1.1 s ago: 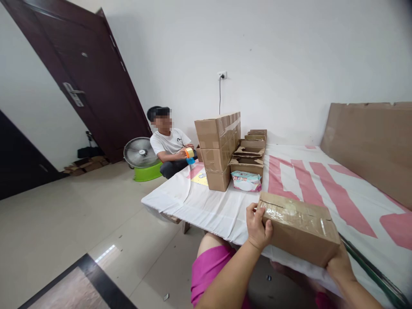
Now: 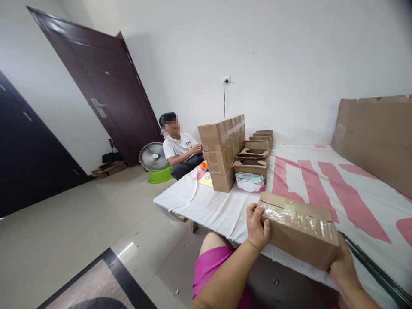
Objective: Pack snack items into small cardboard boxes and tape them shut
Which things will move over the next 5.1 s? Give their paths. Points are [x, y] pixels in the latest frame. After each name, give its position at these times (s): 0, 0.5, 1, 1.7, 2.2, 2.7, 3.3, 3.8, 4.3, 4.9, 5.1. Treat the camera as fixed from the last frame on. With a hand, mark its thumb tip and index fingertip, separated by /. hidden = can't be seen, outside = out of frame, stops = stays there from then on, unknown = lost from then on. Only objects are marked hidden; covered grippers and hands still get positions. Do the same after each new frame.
small taped cardboard box: [298, 229] [300, 229] [290, 218] [287, 214] [285, 219] [286, 220] [289, 219] [289, 219] [288, 219] [292, 220] [287, 218]
green utility knife: [377, 274] [377, 274] [377, 257] [378, 233] [279, 202] [310, 208] [328, 217] [401, 271] [384, 266] [357, 258] [376, 271]
left hand: [266, 220]/[264, 209] [264, 219]/[264, 210] [262, 213]/[265, 210] [264, 210]/[266, 207] [264, 209]/[266, 207] [265, 209]/[267, 207] [266, 209]/[267, 206] [266, 205]/[265, 199] [270, 211]/[270, 212] [267, 204]/[266, 209] [267, 204]/[264, 209]

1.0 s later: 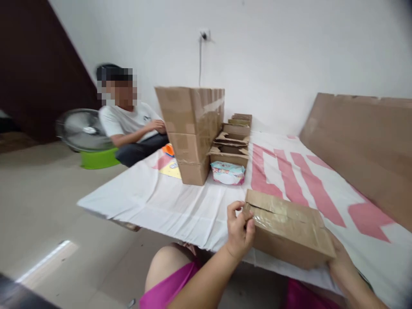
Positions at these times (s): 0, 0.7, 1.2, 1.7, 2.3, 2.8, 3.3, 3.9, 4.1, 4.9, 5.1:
green utility knife: [352, 251] [357, 231] [272, 206] [310, 215] [327, 225] [362, 256] [364, 264] [370, 282] [373, 282] [379, 282] [401, 262]
left hand: [251, 221]/[254, 216] [253, 216]/[255, 212] [254, 216]/[255, 212] [255, 215]/[257, 212] [256, 215]/[257, 211] [256, 210]/[254, 201] [264, 221]/[261, 219] [257, 209]/[255, 214] [257, 209]/[253, 216] [259, 211]/[258, 216] [260, 211]/[259, 217]

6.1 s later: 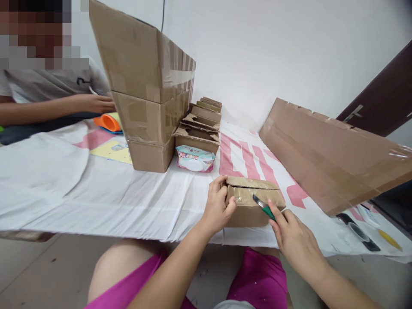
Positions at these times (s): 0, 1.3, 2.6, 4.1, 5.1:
green utility knife: [266, 209] [270, 211] [292, 213] hidden [302, 236]
left hand: [232, 198]/[233, 195] [232, 196]/[233, 192] [230, 196]/[233, 194] [230, 197]/[234, 195] [230, 204]/[240, 210]
right hand: [272, 222]/[268, 201] [268, 213]/[263, 199] [288, 216]/[288, 205] [263, 183]/[264, 187] [314, 246]/[310, 244]

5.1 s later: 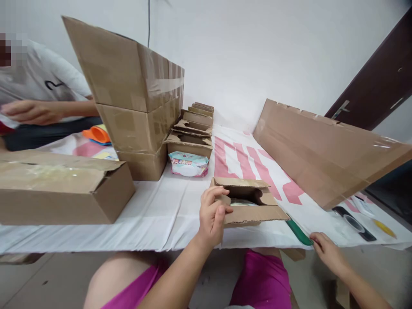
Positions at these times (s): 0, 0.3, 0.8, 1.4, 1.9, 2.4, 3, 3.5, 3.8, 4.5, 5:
small taped cardboard box: [247, 203] [247, 203] [243, 203] [245, 205] [243, 205] [238, 203] [185, 174] [181, 176] stops
white chocolate-print snack pouch: [241, 203] [241, 203] [241, 203] [240, 203] [240, 200] [238, 195] [255, 199] [257, 208] [255, 205] [250, 178] [234, 204]
left hand: [222, 207]/[233, 212] [229, 206]/[234, 198] [230, 214]/[228, 190] [232, 221]/[228, 191] [227, 223]/[215, 176] [221, 217]/[205, 173] [171, 186]/[151, 165] [232, 210]/[231, 196] [240, 220]/[234, 198] [238, 200]/[232, 180] [219, 217]/[215, 204]
right hand: [312, 242]/[309, 240] [318, 245]/[311, 236] [267, 200]/[265, 202] [237, 207]/[232, 200] [242, 199]/[235, 196] [245, 191]/[240, 189] [277, 186]/[274, 186] [268, 217]/[268, 209] [265, 216]/[264, 210] [263, 189]/[262, 190] [247, 210]/[247, 206]

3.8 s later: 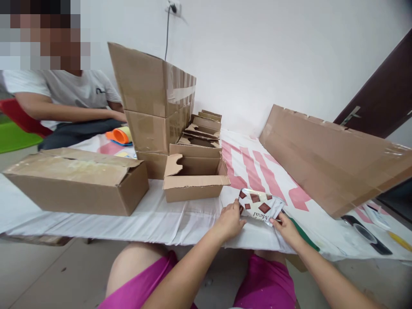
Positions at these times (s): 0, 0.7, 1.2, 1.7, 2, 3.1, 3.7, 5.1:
small taped cardboard box: [194, 174] [194, 174] [194, 174] [194, 174] [194, 174] [200, 167] [206, 160] [209, 146]
white chocolate-print snack pouch: [260, 207] [256, 180] [240, 203] [226, 211] [221, 207] [193, 189] [201, 177] [204, 161]
left hand: [245, 221]/[239, 199] [243, 200]/[238, 181] [225, 216]/[222, 203] [213, 220]/[210, 205] [204, 211]/[203, 202] [194, 198]/[188, 193] [200, 186]/[191, 179] [204, 179]/[196, 169]
right hand: [269, 219]/[269, 213] [268, 191]/[267, 192] [252, 211]/[252, 208] [237, 223]/[239, 218] [230, 221]/[232, 214] [214, 224]/[211, 223] [214, 224]/[210, 223] [215, 224]/[213, 225]

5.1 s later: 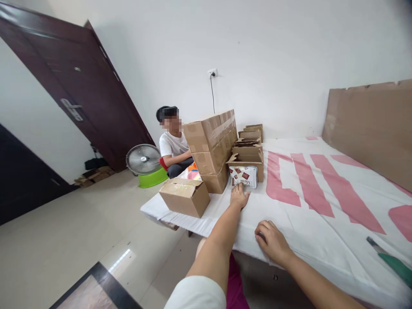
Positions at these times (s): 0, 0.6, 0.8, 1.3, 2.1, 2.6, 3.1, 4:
small taped cardboard box: [184, 197] [184, 197] [184, 197] [195, 201] [273, 231] [306, 240] [308, 241] [311, 242]
green utility knife: [393, 262] [393, 262] [393, 262] [393, 262] [393, 262] [393, 262] [394, 266] [352, 239]
left hand: [249, 192]/[241, 183] [227, 202]/[229, 192] [184, 181]/[177, 173] [185, 193]/[180, 191] [265, 227]/[245, 210] [275, 247]/[270, 223] unknown
right hand: [259, 235]/[257, 237] [259, 237]/[256, 237] [259, 238]/[255, 237] [258, 239]/[254, 232] [303, 294]/[308, 269] [359, 288]/[359, 280] [402, 276]/[396, 262] [361, 243]/[343, 232]

